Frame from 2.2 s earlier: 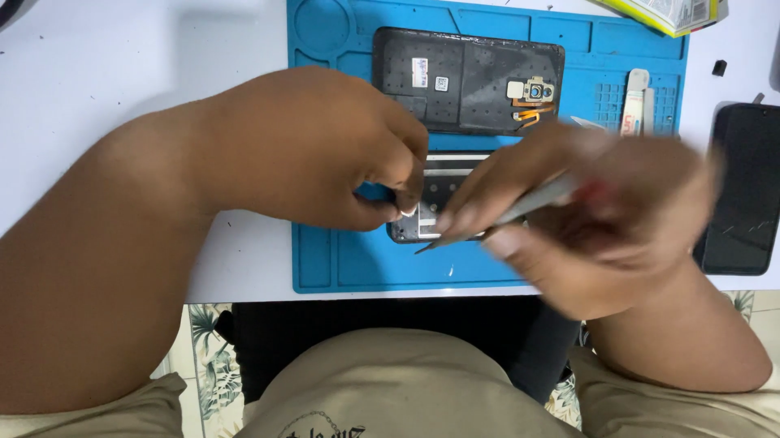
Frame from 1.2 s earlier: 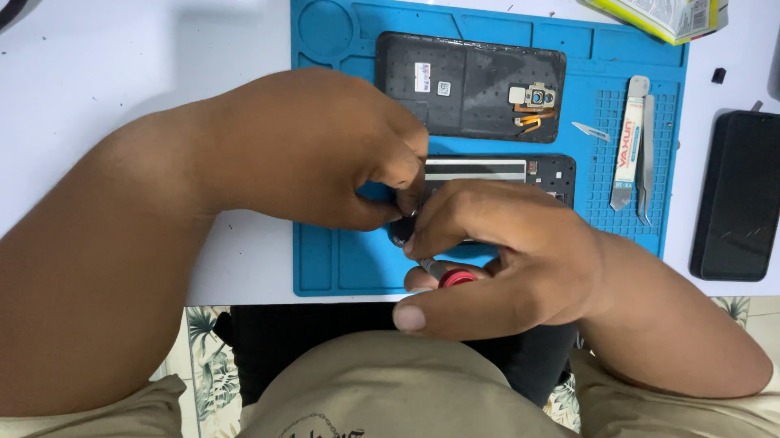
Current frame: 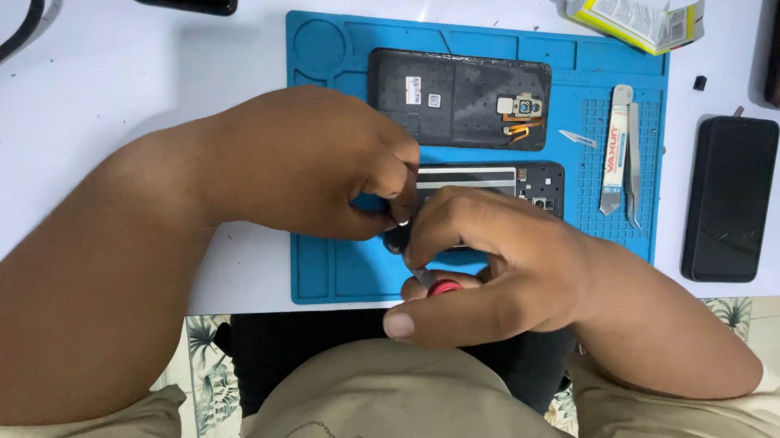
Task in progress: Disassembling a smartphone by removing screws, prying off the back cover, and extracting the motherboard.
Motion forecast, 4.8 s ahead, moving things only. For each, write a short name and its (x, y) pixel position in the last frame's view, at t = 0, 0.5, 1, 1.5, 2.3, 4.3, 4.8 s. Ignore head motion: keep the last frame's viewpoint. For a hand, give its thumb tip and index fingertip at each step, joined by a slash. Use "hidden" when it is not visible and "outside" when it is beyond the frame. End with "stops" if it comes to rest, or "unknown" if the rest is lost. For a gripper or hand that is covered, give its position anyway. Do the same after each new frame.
black Oppo smartphone body: (475, 186) (475, 186) (475, 186) (475, 186) (475, 186) (475, 186) (520, 222)
black phone midframe with metal plate: (475, 184) (475, 184) (475, 184) (475, 184) (475, 184) (475, 184) (520, 222)
silver screwdriver with red cap: (431, 281) (434, 272) (431, 284) (442, 264) (482, 221) hidden (618, 68)
small square metal speaker module: hidden hidden hidden hidden (406, 238) (418, 105) (412, 104)
left hand: (386, 224)/(389, 229) (383, 224)/(388, 227) (382, 221)/(393, 229) (381, 220)/(391, 234) (381, 236)/(389, 238) (414, 114)/(411, 95) (456, 273)/(470, 175)
right hand: (407, 336)/(419, 274) (434, 312)/(398, 301) (402, 295)/(399, 329) (444, 284)/(402, 291) (475, 241)/(516, 169) unknown

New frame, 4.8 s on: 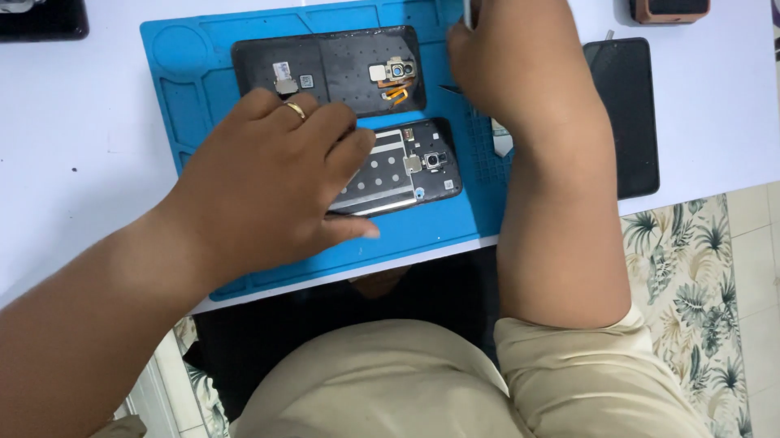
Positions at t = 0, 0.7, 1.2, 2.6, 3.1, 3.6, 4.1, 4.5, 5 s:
black Oppo smartphone body: (378, 170) (379, 175) (357, 136) (276, 100) outside outside (142, 14) stops
black phone midframe with metal plate: (378, 170) (380, 175) (354, 135) hidden hidden hidden hidden hidden hidden
silver screwdriver with red cap: (468, 12) (463, 32) (435, 20) stops
left hand: (370, 239)/(357, 142) (373, 234)/(374, 129) (361, 178)/(353, 105) (324, 222)/(326, 92) (306, 103)/outside outside (239, 26)/outside (247, 25)/outside (253, 30)/outside
right hand: (473, 28)/(494, 33) (465, 46)/(468, 2) unknown

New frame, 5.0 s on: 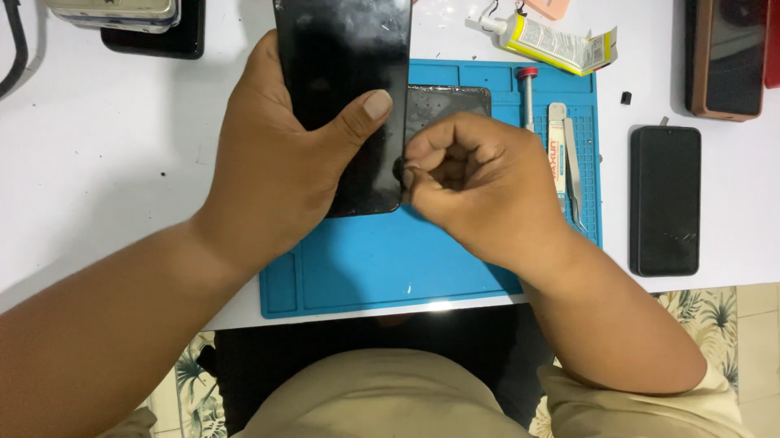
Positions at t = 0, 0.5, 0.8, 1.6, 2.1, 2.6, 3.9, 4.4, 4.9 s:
black Oppo smartphone body: (350, 97) (351, 99) (335, 92) (339, 101) (349, 106) (343, 99) (353, 103) (361, 104) (364, 104)
small black SIM tray: (401, 170) (405, 172) (406, 162) (417, 152) hidden hidden hidden hidden hidden
left hand: (382, 92)/(337, 39) (381, 91)/(347, 41) (366, 76)/(338, 26) (363, 83)/(355, 60) (373, 86)/(352, 75) (371, 79)/(349, 48) (383, 94)/(349, 53) (393, 101)/(368, 63) (397, 107)/(374, 65)
right hand: (411, 178)/(415, 165) (423, 175)/(414, 159) (422, 163)/(412, 155) (433, 126)/(430, 101) (400, 173)/(404, 93) (400, 163)/(405, 97) (408, 158)/(420, 136) (422, 142)/(437, 111) (423, 133)/(443, 100)

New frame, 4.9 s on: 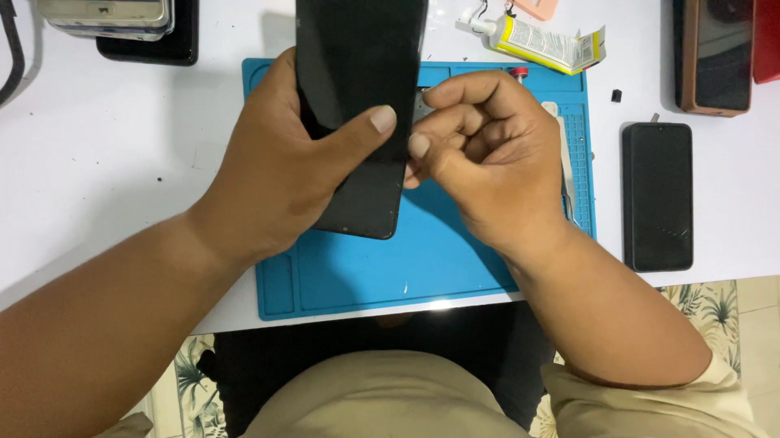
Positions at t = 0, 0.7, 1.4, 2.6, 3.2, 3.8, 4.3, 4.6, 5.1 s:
black Oppo smartphone body: (356, 109) (382, 150) (350, 160) (347, 210) (339, 54) (298, 82) (314, 96) (316, 98) (335, 106)
left hand: (387, 112)/(364, 72) (405, 165)/(398, 117) (368, 192)/(386, 134) (358, 243)/(350, 208) (291, 28)/(295, 11) (322, 58)/(275, 24) (359, 90)/(285, 10) (364, 98)/outside (390, 123)/(318, 18)
right hand: (414, 137)/(433, 104) (474, 89)/(462, 68) (448, 133)/(443, 111) (442, 199)/(391, 112) (430, 148)/(460, 72) (395, 187)/(383, 140) (390, 189)/(379, 143) (390, 190)/(380, 139) (396, 182)/(377, 155)

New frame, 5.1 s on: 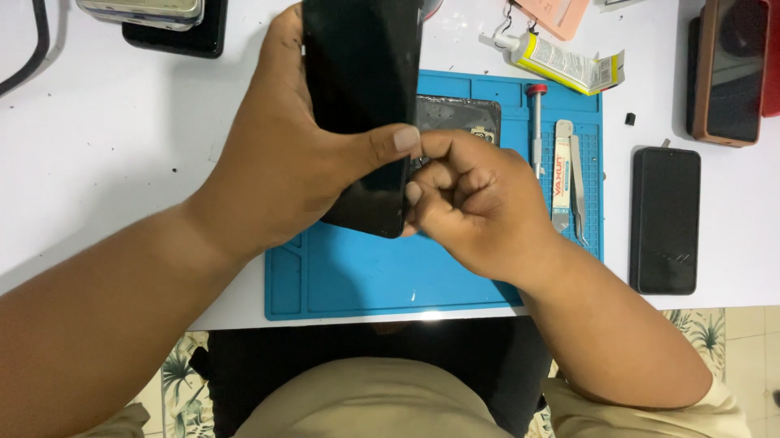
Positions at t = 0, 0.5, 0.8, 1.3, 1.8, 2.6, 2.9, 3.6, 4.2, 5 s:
black Oppo smartphone body: (363, 109) (381, 135) (387, 148) (394, 158) (388, 167) (385, 202) (369, 188) (334, 137) (248, 76) (269, 92)
black phone midframe with metal plate: hidden hidden hidden hidden hidden (402, 214) (398, 211) (419, 195) (457, 79) (431, 130)
left hand: (419, 130)/(356, 21) (431, 165)/(381, 45) (428, 181)/(398, 65) (426, 212)/(400, 64) (412, 223)/(408, 62) (419, 202)/(444, 137) (390, 167)/(433, 125) outside/(453, 77) outside/(215, 37) (206, 5)/outside
right hand: (415, 188)/(399, 161) (424, 169)/(422, 194) (446, 149)/(440, 110) (468, 131)/(469, 96) (489, 124)/(468, 122) (475, 121)/(468, 103) (480, 116)/(474, 103) (497, 102)/(507, 103) (579, 91)/(579, 42) (509, 124)/(496, 88)

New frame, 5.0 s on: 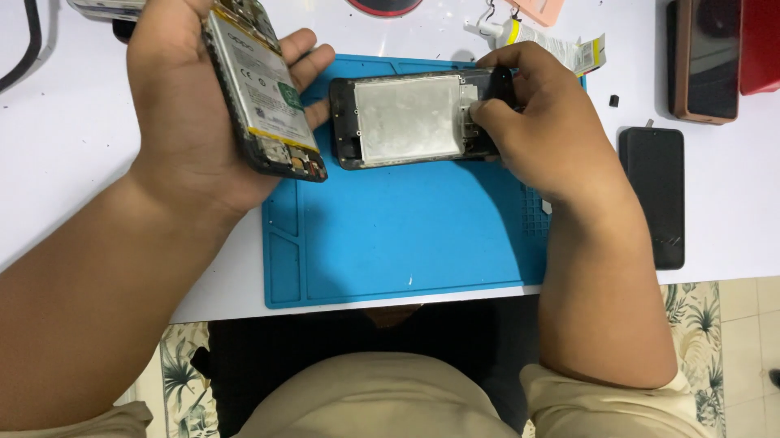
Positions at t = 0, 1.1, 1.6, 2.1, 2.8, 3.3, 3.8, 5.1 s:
black Oppo smartphone body: (261, 83) (255, 78) (254, 85) (251, 79) (233, 69) (235, 72) (217, 64) hidden
black phone midframe with metal plate: (420, 118) (410, 191) (407, 195) (403, 197) (403, 197) (404, 197) (399, 128) (438, 93)
small square metal speaker module: (372, 123) (372, 123) (372, 123) (368, 125) (302, 208) stops
right hand: (496, 108)/(481, 75) (454, 111)/(444, 79) (419, 258)/(379, 168) (379, 142)/(370, 113) (317, 202)/(306, 187) (417, 245)/(386, 157) (407, 182)/(396, 78) (459, 144)/(462, 45)

